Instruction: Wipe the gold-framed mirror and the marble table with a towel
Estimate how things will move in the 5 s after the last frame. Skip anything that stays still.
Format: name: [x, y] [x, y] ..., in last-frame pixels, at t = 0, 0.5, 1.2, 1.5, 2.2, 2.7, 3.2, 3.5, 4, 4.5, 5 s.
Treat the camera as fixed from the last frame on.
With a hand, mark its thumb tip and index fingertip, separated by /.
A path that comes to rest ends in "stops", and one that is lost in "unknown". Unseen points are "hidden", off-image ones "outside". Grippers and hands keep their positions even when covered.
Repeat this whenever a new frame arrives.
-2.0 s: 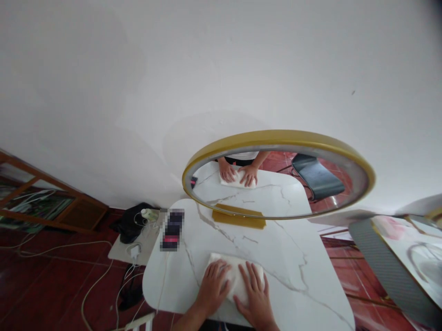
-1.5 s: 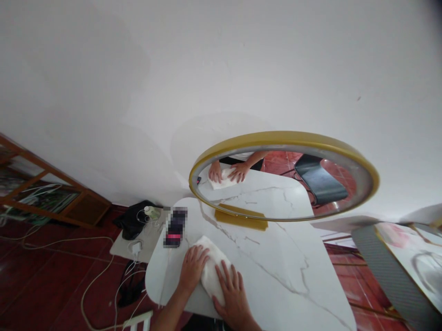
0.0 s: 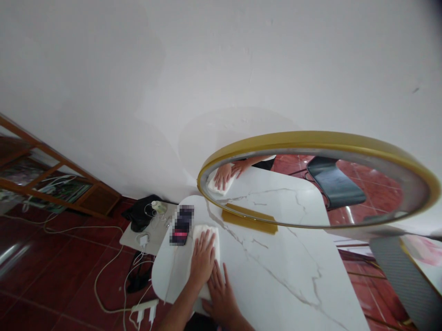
white folded towel: [205, 258] [207, 228] [207, 241] [208, 259] [207, 228] [211, 246] [215, 276] [203, 271] [219, 284] [299, 318] outside
left hand: [211, 249]/[216, 235] [214, 222]/[218, 212] [211, 231]/[216, 220] [212, 249]/[215, 235] unknown
right hand: [203, 301]/[204, 270] [202, 261]/[206, 236] [213, 279]/[210, 258] [218, 304]/[212, 279] [211, 260]/[209, 239] [224, 281]/[216, 261] [225, 292]/[223, 270] [201, 291]/[202, 265] [212, 306]/[211, 281] outside/[292, 313] outside/[346, 325]

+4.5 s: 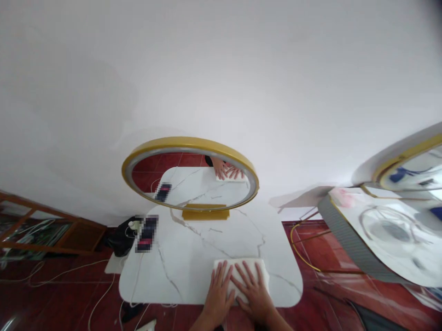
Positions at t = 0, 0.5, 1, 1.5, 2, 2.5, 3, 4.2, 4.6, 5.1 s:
white folded towel: [240, 279] [280, 278] [277, 252] [267, 219] [260, 209] [255, 219] [270, 274] [275, 250] [278, 277] [261, 235]
left hand: [231, 290]/[231, 268] [271, 287]/[269, 265] [268, 259]/[266, 242] [260, 224]/[258, 211] [253, 214]/[249, 202] [247, 225]/[246, 213] [259, 283]/[258, 263] [264, 259]/[264, 242] [264, 294]/[267, 270] [250, 242]/[254, 229]
right hand: [238, 297]/[231, 276] [280, 295]/[273, 273] [276, 265]/[270, 246] [266, 226]/[262, 211] [256, 215]/[252, 201] [252, 227]/[250, 212] [269, 285]/[262, 263] [276, 261]/[272, 242] [281, 298]/[273, 274] [263, 250]/[259, 231]

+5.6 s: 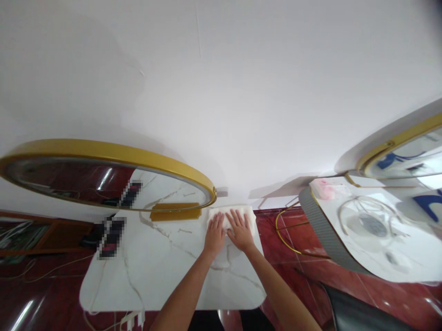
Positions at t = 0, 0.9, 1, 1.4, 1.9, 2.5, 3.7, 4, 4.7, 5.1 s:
white folded towel: [231, 221] [229, 225] [228, 219] [233, 255] [237, 258] [237, 220] [175, 282] [158, 285] [170, 237] [165, 268]
left hand: [221, 230]/[224, 215] [219, 234]/[222, 220] [218, 226]/[221, 212] [219, 263]/[223, 245] [225, 275]/[227, 257] [228, 232]/[230, 218] [152, 297]/[163, 283] [142, 298]/[149, 283] [163, 243]/[168, 231] [158, 280]/[164, 262]
right hand: [230, 229]/[227, 214] [230, 233]/[226, 219] [228, 225]/[225, 212] [233, 261]/[228, 244] [242, 269]/[234, 255] [241, 229]/[236, 216] [177, 299]/[169, 280] [159, 300]/[156, 279] [176, 245]/[169, 231] [173, 279]/[165, 262]

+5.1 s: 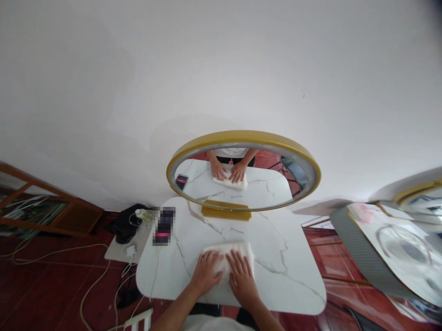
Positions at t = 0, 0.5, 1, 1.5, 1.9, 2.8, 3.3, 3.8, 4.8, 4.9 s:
white folded towel: [227, 262] [228, 264] [226, 237] [219, 272] [196, 246] [187, 239] [187, 235] [189, 236] [188, 266] [187, 267]
left hand: [221, 273]/[223, 256] [222, 274]/[224, 258] [218, 244]/[222, 232] [204, 281]/[211, 266] [190, 233]/[199, 225] [191, 230]/[194, 218] [190, 227]/[194, 215] [192, 227]/[194, 215] [171, 271]/[172, 264] [169, 271]/[171, 263]
right hand: [234, 274]/[228, 256] [234, 275]/[228, 257] [231, 246]/[227, 231] [221, 292]/[217, 269] [201, 272]/[199, 247] [186, 275]/[186, 250] [184, 268]/[186, 246] [189, 264]/[190, 243] [195, 284]/[192, 264] [194, 284]/[191, 263]

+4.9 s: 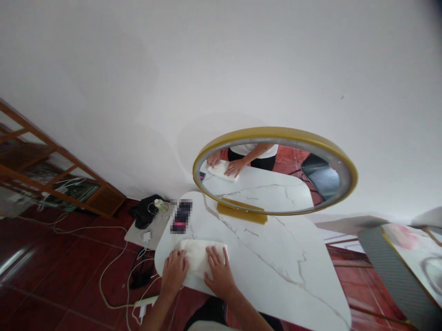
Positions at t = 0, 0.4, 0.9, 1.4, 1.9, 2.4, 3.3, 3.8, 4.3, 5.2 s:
white folded towel: [201, 257] [233, 266] [243, 262] [242, 232] [238, 279] [240, 233] [238, 286] [244, 278] [299, 277] [300, 228]
left hand: [185, 258]/[186, 252] [217, 270]/[221, 254] [229, 269]/[238, 258] [229, 235]/[237, 227] [222, 285]/[228, 273] [226, 237]/[234, 228] [225, 280]/[225, 277] [232, 280]/[234, 274] [289, 290]/[286, 276] [292, 231]/[290, 225]
right hand: [207, 275]/[205, 255] [241, 285]/[238, 265] [254, 288]/[250, 267] [250, 252]/[246, 236] [254, 306]/[244, 287] [252, 248]/[245, 237] [243, 286]/[243, 289] [242, 289]/[244, 285] [300, 287]/[300, 286] [300, 231]/[300, 232]

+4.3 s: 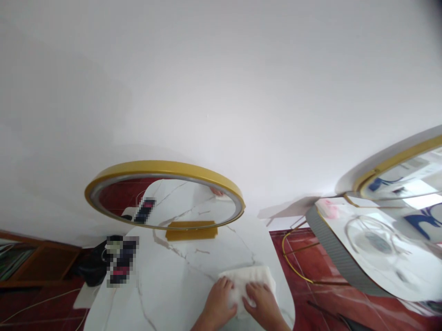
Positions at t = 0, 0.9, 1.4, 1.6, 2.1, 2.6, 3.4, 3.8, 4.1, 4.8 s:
white folded towel: [246, 288] [246, 232] [251, 246] [257, 269] [263, 295] [221, 291] [185, 296] [187, 263] [188, 255] [188, 301]
left hand: [235, 308]/[234, 291] [238, 238]/[237, 231] [241, 255]/[239, 244] [247, 278]/[246, 264] [255, 315]/[251, 298] [210, 313]/[210, 297] [175, 311]/[179, 299] [180, 272]/[182, 264] [181, 263]/[182, 255] [175, 316]/[175, 312]
right hand: [246, 299]/[247, 298] [246, 235]/[247, 236] [251, 251]/[251, 251] [260, 280]/[258, 274] [271, 316]/[262, 286] [227, 312]/[222, 285] [186, 315]/[188, 300] [189, 275]/[191, 267] [188, 265]/[192, 260] [192, 317]/[193, 310]

